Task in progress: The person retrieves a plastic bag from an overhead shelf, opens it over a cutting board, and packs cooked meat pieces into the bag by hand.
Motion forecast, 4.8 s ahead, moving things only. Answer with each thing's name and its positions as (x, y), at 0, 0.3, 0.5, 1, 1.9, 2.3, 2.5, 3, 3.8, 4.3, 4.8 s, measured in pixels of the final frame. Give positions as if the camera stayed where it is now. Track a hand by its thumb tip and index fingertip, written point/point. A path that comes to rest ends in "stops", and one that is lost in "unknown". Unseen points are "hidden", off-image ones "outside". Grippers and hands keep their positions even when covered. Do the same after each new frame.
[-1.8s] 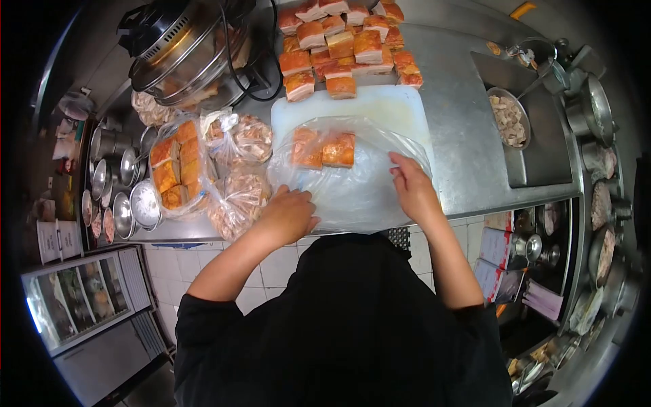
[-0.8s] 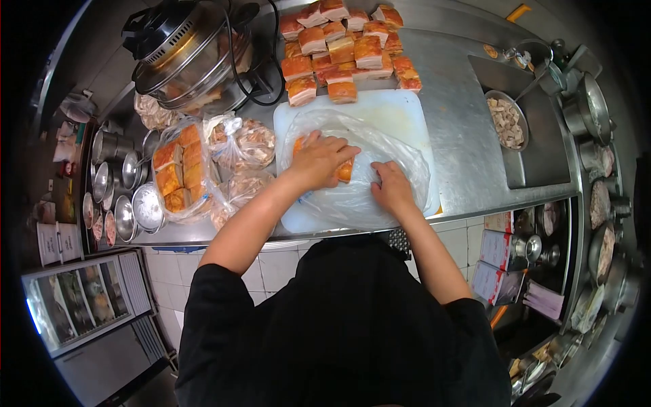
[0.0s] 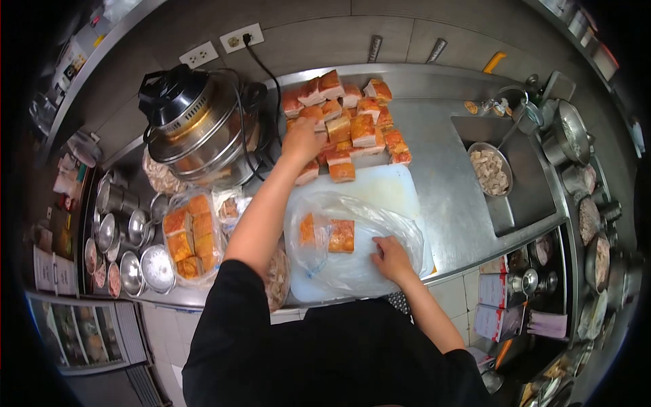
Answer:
clear plastic bag: (352, 244) (355, 245) (355, 245) (353, 244) (357, 249) (365, 255) (366, 255) (361, 252) (363, 246) (363, 252) (366, 246)
smooth brown roast pork piece: (312, 116) (312, 116) (312, 116) (313, 117) (320, 161) (382, 246) (373, 241) (370, 236) (366, 229) stops
golden roast pork piece: (362, 129) (362, 129) (362, 129) (362, 129) (362, 129) (362, 129) (362, 129) (362, 129) (374, 128) (399, 246) (393, 238)
left hand: (326, 136)/(316, 120) (323, 129)/(317, 102) (321, 131)/(316, 106) (319, 130)/(315, 103) (325, 168)/(313, 141) (382, 261)/(395, 233) (370, 254)/(386, 230) (368, 245)/(382, 220) (374, 142)/(382, 114) (399, 264)/(417, 228) (388, 256)/(403, 224)
right hand: (374, 253)/(375, 238) (375, 253)/(377, 238) (375, 250)/(376, 236) (373, 253)/(375, 239) (397, 229)/(390, 225) (423, 224)/(405, 223) (421, 225)/(404, 225) (412, 232)/(397, 231) (421, 261)/(429, 247) (426, 240)/(429, 230) (437, 242)/(435, 236)

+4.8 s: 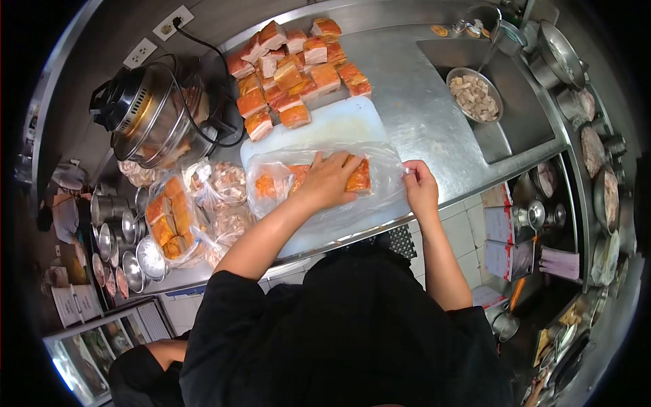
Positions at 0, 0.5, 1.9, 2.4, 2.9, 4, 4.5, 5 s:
small pale roast pork piece: (267, 65) (267, 65) (261, 63) (254, 61) (255, 60) (259, 59) stops
left hand: (351, 195)/(360, 156) (343, 200)/(347, 166) (270, 56)/(255, 61) (262, 62)/(251, 59) (263, 63)/(252, 54) (286, 76)/(273, 65) (287, 64)/(275, 69) (272, 58)/(253, 59)
right hand: (406, 172)/(404, 165) (399, 178)/(397, 171) (410, 177)/(414, 160) (427, 174)/(429, 164) (424, 172)/(427, 162) (430, 175)/(431, 167) (428, 177)/(430, 169) (433, 178)/(436, 170)

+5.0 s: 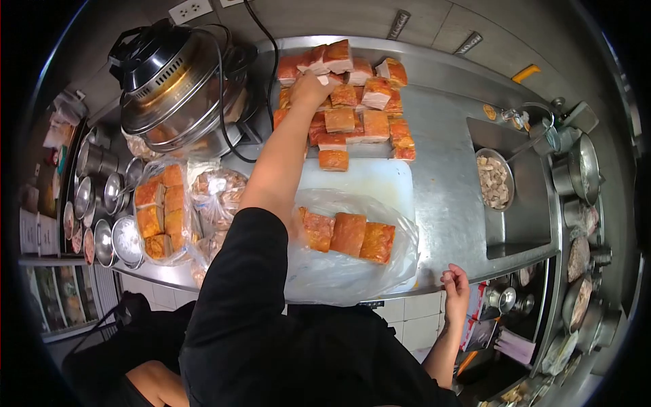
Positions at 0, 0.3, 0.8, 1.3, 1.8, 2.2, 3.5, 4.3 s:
yellowish roast pork piece: (340, 120) (340, 120) (340, 120) (341, 121) (342, 113) (352, 249) (296, 256) (288, 263)
small pale roast pork piece: (321, 81) (318, 84) (333, 99) (327, 99) (322, 99) stops
left hand: (332, 84)/(310, 73) (326, 85)/(310, 73) (337, 102)/(332, 89) (344, 111)/(346, 95) (345, 117)/(347, 92) (350, 258)/(356, 207) (306, 263)/(271, 235) (339, 170)/(348, 131)

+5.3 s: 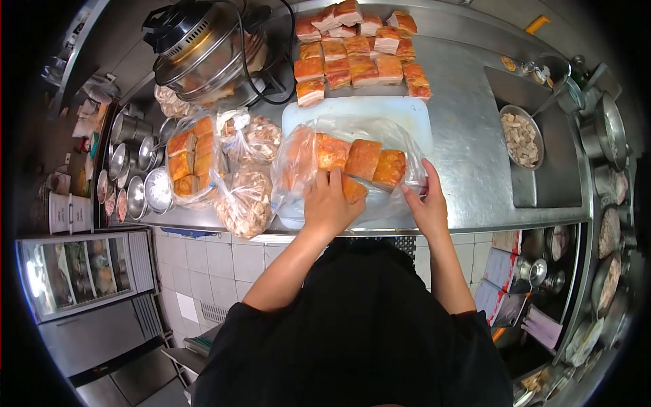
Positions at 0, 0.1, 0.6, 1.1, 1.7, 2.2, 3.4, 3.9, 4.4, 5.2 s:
clear plastic bag: (351, 171) (351, 171) (351, 171) (355, 179) (352, 176) (341, 174) (355, 176) stops
square orange roast pork piece: (349, 189) (349, 187) (342, 184) (333, 183) stops
thick orange roast pork piece: (310, 92) (310, 92) (310, 92) (310, 92) (310, 90) (319, 93) (386, 195) (387, 195) (389, 195) (374, 199)
left hand: (360, 201)/(340, 168) (361, 192)/(339, 165) (361, 188)/(335, 154) (369, 238)/(375, 212) (308, 81)/(300, 79) (319, 99)/(321, 81) (398, 206)/(373, 182) (394, 190)/(378, 165) (403, 208)/(401, 162) (397, 173)/(389, 143)
right hand: (405, 186)/(425, 159) (408, 187)/(425, 158) (417, 199)/(421, 169) (419, 205)/(425, 178) (417, 204)/(442, 179) (405, 214)/(434, 191) (423, 206)/(420, 203) (412, 251)/(408, 248) (434, 212)/(427, 210) (425, 198)/(420, 191)

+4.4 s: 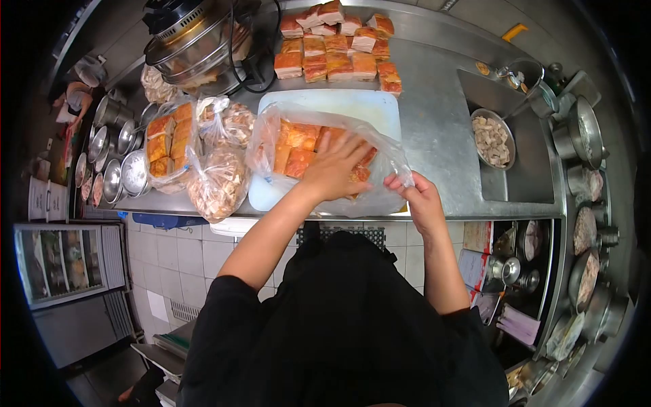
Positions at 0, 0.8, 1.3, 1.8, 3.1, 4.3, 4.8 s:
clear plastic bag: (328, 158) (324, 155) (326, 154) (291, 132) (283, 147) (285, 111) (276, 112)
small orange roast pork piece: (286, 133) (286, 133) (286, 133) (274, 126) hidden hidden hidden
smooth brown roast pork piece: (332, 140) (332, 140) (332, 140) (326, 137) hidden (310, 129) (322, 127)
golden roast pork piece: (363, 152) (362, 145) (349, 145) (341, 139) hidden (322, 131) (340, 132)
yellowish roast pork piece: (281, 158) (281, 158) (281, 158) (259, 147) hidden hidden hidden
square orange roast pork piece: (300, 164) (300, 164) (300, 164) (290, 155) hidden hidden hidden
thick orange roast pork piece: (356, 176) (341, 177) (341, 177) (332, 165) hidden hidden hidden
left hand: (369, 185)/(368, 142) (364, 154)/(358, 127) (268, 147)/(254, 123) (211, 96)/(212, 94) (274, 99)/(283, 61) (263, 99)/(273, 99) (213, 43)/(221, 56)
right hand: (399, 186)/(392, 183) (390, 172)/(384, 166) (417, 180)/(420, 168) (384, 135)/(375, 130) (261, 137)/(276, 108) (291, 14)/(277, 7) (396, 37)/(371, 34)

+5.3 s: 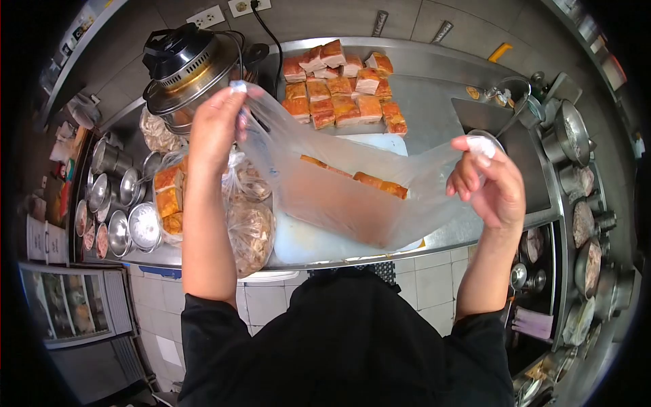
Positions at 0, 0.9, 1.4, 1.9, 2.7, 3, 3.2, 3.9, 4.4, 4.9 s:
clear plastic bag: (344, 183) (367, 203) (359, 214) (339, 209) (358, 178) (358, 173) (358, 166) (366, 163) (367, 176) (368, 201)
yellowish roast pork piece: hidden hidden (305, 216) (316, 215) (295, 200) (295, 200) (295, 200) (295, 200) (295, 200) hidden
reddish roast pork piece: (332, 54) (332, 54) (332, 54) (332, 54) (332, 54) (332, 54) (334, 51) (339, 33) (399, 204) (296, 171)
left hand: (238, 89)/(257, 90) (388, 223)/(394, 201) (385, 226)/(394, 195) (335, 195)/(325, 168) (329, 36)/(312, 46) (321, 47)/(313, 54) (331, 40)/(318, 36) (347, 35)/(334, 18) (392, 185)/(418, 188) (307, 176)/(294, 146)
right hand: (483, 155)/(455, 138) (462, 257)/(436, 205) (473, 224)/(443, 172) (441, 249)/(426, 205) (445, 246)/(442, 233) (446, 235)/(443, 225) (443, 228)/(439, 220) (459, 238)/(444, 214) (489, 234)/(455, 188) (456, 262)/(428, 227)

